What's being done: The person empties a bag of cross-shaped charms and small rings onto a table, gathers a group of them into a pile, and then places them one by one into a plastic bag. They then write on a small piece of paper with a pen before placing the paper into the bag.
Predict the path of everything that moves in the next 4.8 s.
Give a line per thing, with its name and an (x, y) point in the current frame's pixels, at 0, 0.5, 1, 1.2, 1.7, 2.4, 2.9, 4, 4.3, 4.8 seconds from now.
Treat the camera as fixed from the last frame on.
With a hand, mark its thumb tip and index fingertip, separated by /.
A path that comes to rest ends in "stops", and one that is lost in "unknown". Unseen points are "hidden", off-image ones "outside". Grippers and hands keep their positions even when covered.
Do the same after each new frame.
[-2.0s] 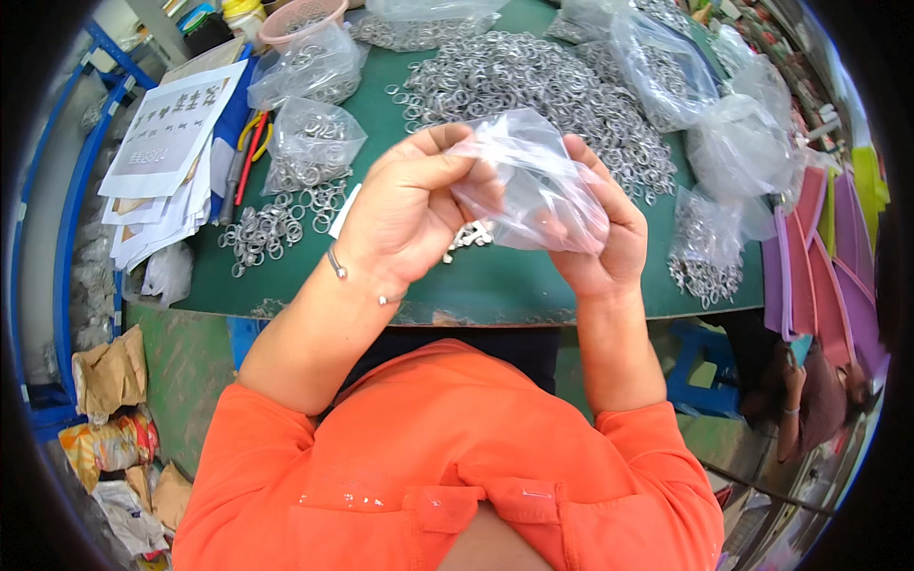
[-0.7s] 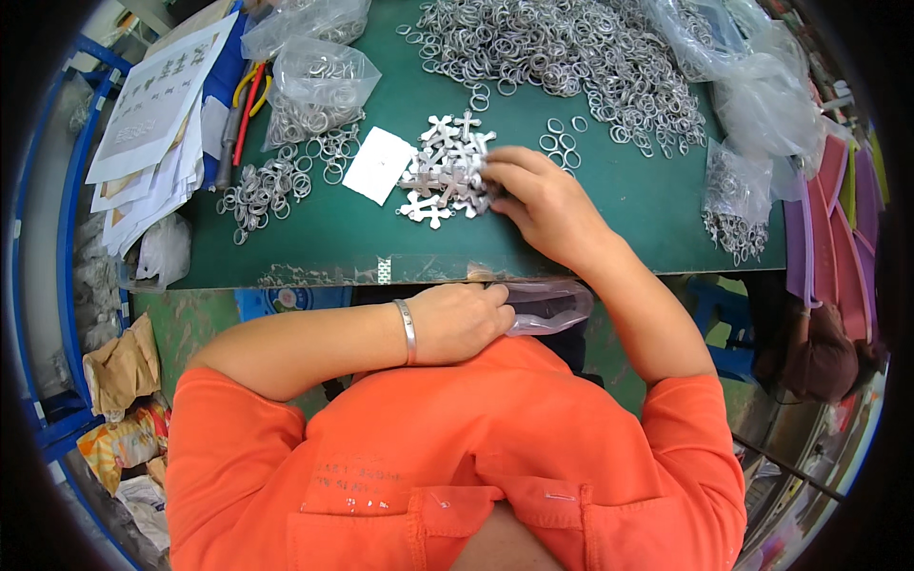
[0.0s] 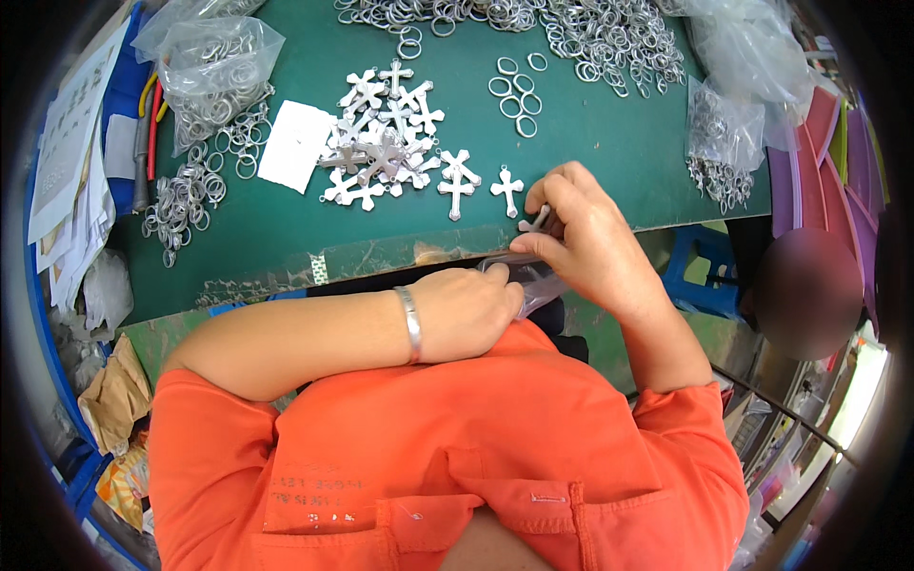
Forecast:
clear plastic bag: (528, 283) (509, 288) (478, 291) (479, 294) (477, 300) (480, 316) (435, 286) (436, 278) stops
left hand: (486, 319)/(486, 305) (469, 320)/(497, 308) (455, 322)/(464, 314) (453, 321)/(465, 316) (449, 321)/(470, 316) (390, 373)/(398, 367) (353, 353)/(359, 346) (359, 356)/(359, 343) (354, 353)/(366, 338) (354, 348)/(368, 334)
right hand: (528, 242)/(538, 210) (539, 256)/(529, 238) (471, 240)/(454, 204) (498, 268)/(467, 245) (489, 291)/(461, 270) (424, 165)/(425, 137) (473, 104)/(474, 86) (480, 161)/(475, 133) (449, 114)/(462, 99) (418, 135)/(414, 104)

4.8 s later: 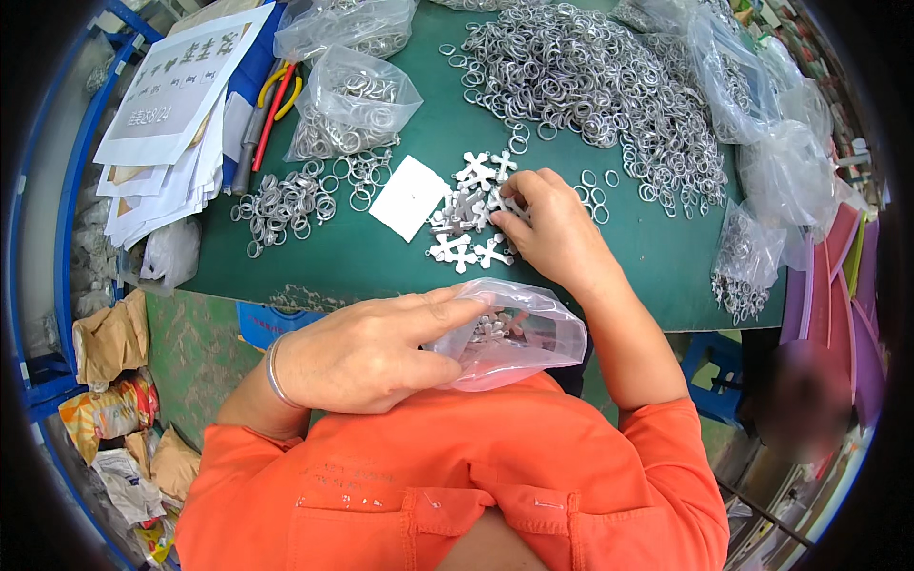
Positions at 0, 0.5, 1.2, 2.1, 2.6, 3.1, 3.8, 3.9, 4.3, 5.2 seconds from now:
left hand: (428, 377)/(446, 368) (433, 376)/(447, 371) (436, 381)/(439, 370) (435, 385)/(441, 377) (435, 395)/(444, 382) (436, 389)/(444, 377) stops
right hand: (508, 217)/(511, 189) (529, 218)/(526, 199) (532, 245)/(531, 223) (562, 264)/(559, 240) (531, 279)/(533, 262) (504, 266)/(509, 246) (494, 261)/(475, 244) (507, 251)/(496, 235) (560, 198)/(559, 189) (577, 208)/(571, 195)

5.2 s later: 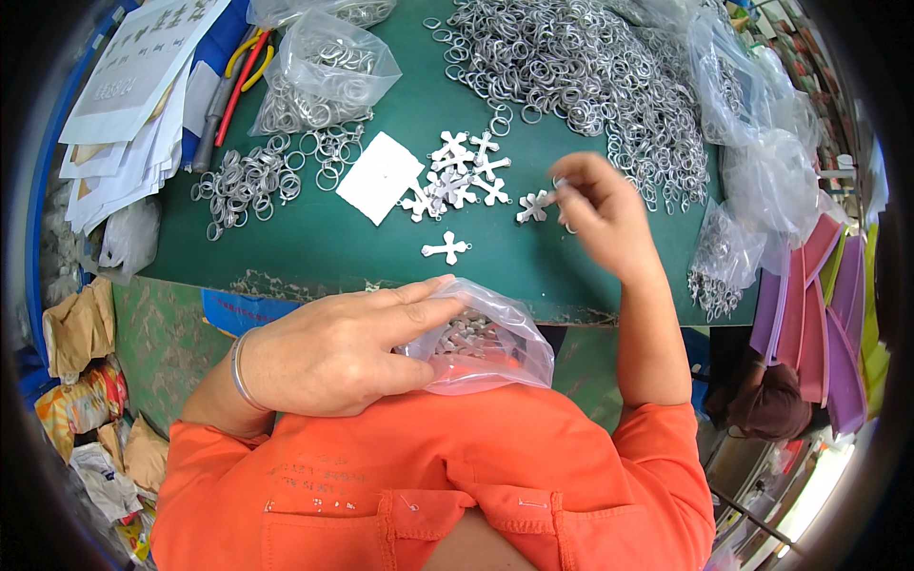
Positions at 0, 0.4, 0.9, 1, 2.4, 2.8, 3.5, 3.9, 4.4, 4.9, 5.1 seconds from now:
bunch of silver cross charms: (454, 177) (454, 177) (454, 177) (454, 177) (454, 177) (454, 177) (454, 177) (454, 177) (454, 177) (462, 159) (463, 160)
right hand: (557, 196)/(551, 182) (537, 225)/(536, 203) (540, 221)/(537, 202) (542, 220)/(537, 200) (498, 291)/(505, 261) (469, 199)/(471, 183) (474, 216)/(476, 190) (461, 264)/(461, 239) (464, 257)/(459, 230) (437, 238)/(427, 214) (462, 257)/(450, 233)

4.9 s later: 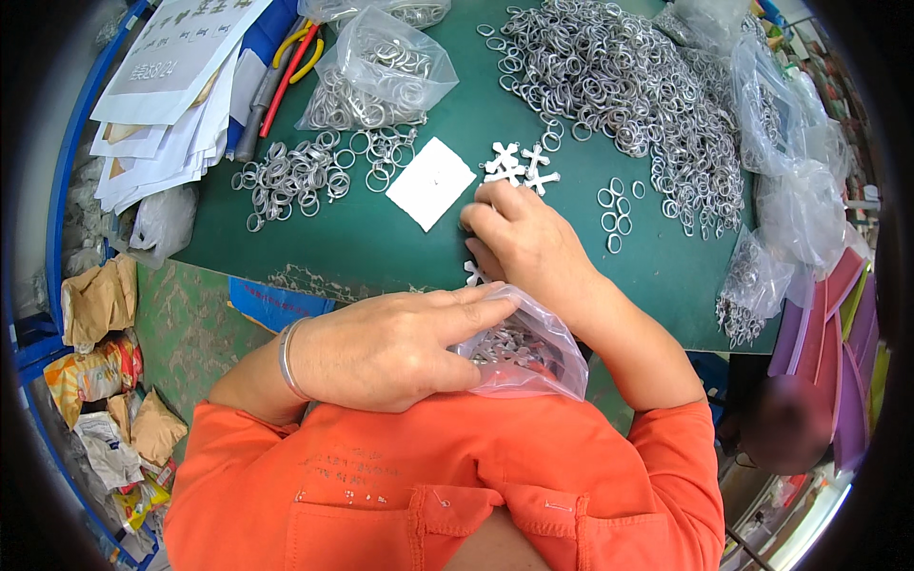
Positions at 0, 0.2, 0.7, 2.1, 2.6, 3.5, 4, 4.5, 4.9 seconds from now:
clear plastic bag: (518, 347) (519, 345) (522, 344) (541, 345) (518, 111) (519, 103) stops
bunch of silver cross charms: (514, 171) (515, 172) (510, 172) (509, 239) (551, 227) (558, 264) (534, 127) hidden hidden
left hand: (447, 382)/(464, 375) (446, 382)/(463, 375) (444, 379)/(460, 374) (453, 383)/(474, 377) (480, 177)/(493, 157) (496, 300)/(508, 277) (512, 101)/(524, 83) (432, 239)/(442, 215) (433, 241)/(439, 220)
right hand: (483, 247)/(475, 223) (506, 268)/(497, 244) (504, 244)/(499, 209) (502, 244)/(505, 220) (527, 202)/(551, 219) (553, 279)/(566, 248) (586, 163)/(607, 146) (571, 266)/(569, 242) (571, 120)/(571, 100)

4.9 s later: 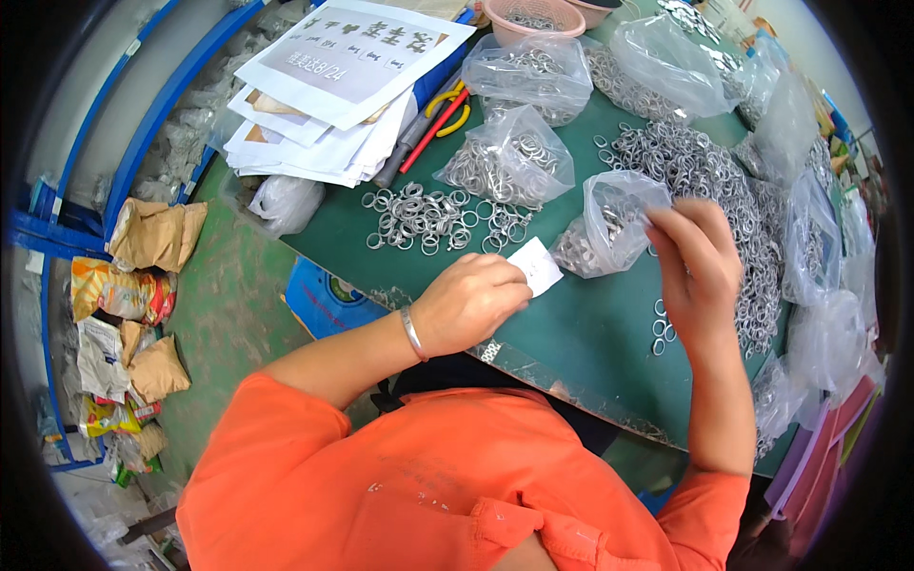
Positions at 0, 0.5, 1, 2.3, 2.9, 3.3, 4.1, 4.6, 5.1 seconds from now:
red pen: (434, 131) (434, 131) (434, 131) (433, 153) (721, 251) (650, 418) (611, 419) (615, 422) (569, 364)
small white paper slip with number: hidden hidden hidden (430, 232) (568, 350) (573, 355) (582, 346) stops
left hand: (518, 307)/(529, 292) (394, 221)/(393, 196) (400, 212)/(395, 193) (400, 241)/(405, 234) (540, 340)/(551, 331) (518, 397)/(550, 371) (531, 376)/(561, 366) (529, 376)/(560, 367) (574, 368)/(581, 340)
right hand: (650, 240)/(654, 226) (463, 156)/(456, 148) (422, 118)/(427, 113) (441, 146)/(436, 141) (714, 243)/(727, 219) (631, 372)/(636, 367) (582, 369)/(592, 380) (587, 367)/(599, 381) (571, 351)/(588, 310)

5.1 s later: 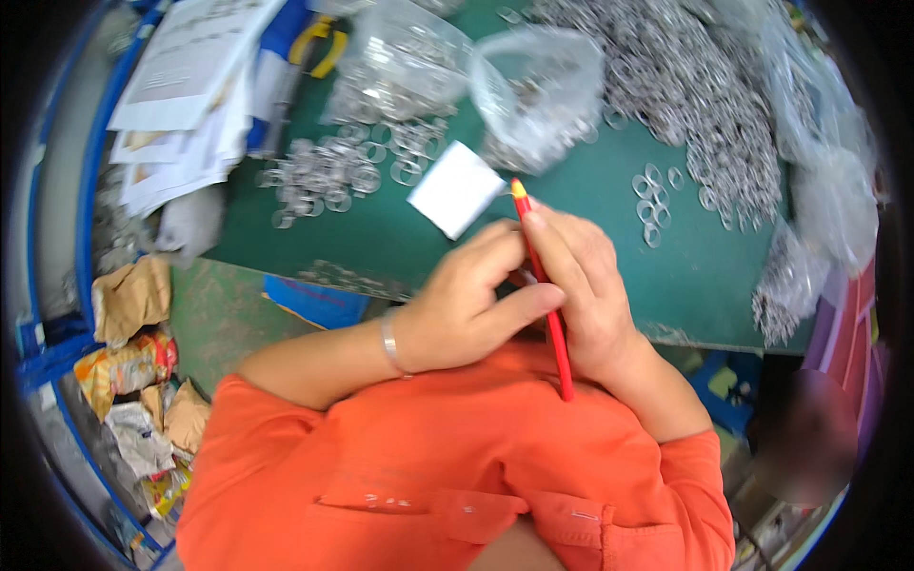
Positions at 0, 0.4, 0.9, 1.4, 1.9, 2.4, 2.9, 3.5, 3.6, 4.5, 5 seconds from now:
clear plastic bag: (537, 97) (537, 97) (537, 97) (537, 97) (537, 97) (537, 97) (537, 97) (537, 97) (537, 97) (544, 102) (560, 120)
red pen: (544, 288) (308, 44) (295, 25) (329, 55) (311, 98) stops
small white paper slip with number: (556, 255) (555, 254) (555, 253) (556, 256) (553, 260) (563, 252) (561, 255) (555, 259) (554, 259) (584, 24) (549, 116)
left hand: (549, 295)/(550, 256) (304, 93)/(293, 44) (299, 82)/(278, 26) (326, 76)/(318, 41) (532, 255)/(530, 234) (553, 243)/(544, 245) (554, 262)/(544, 247) (551, 262)/(544, 247) (550, 263)/(544, 247) (509, 143)/(526, 103) (506, 90)/(541, 71)
right hand: (544, 270)/(547, 217) (577, 259)/(583, 227) (579, 261)/(570, 222) (576, 268)/(579, 225) (577, 267)/(579, 233) (548, 296)/(568, 257) (547, 302)/(562, 259) (551, 297)/(560, 259) (553, 293)/(561, 259) (601, 70)/(600, 44) (590, 102)/(572, 107)

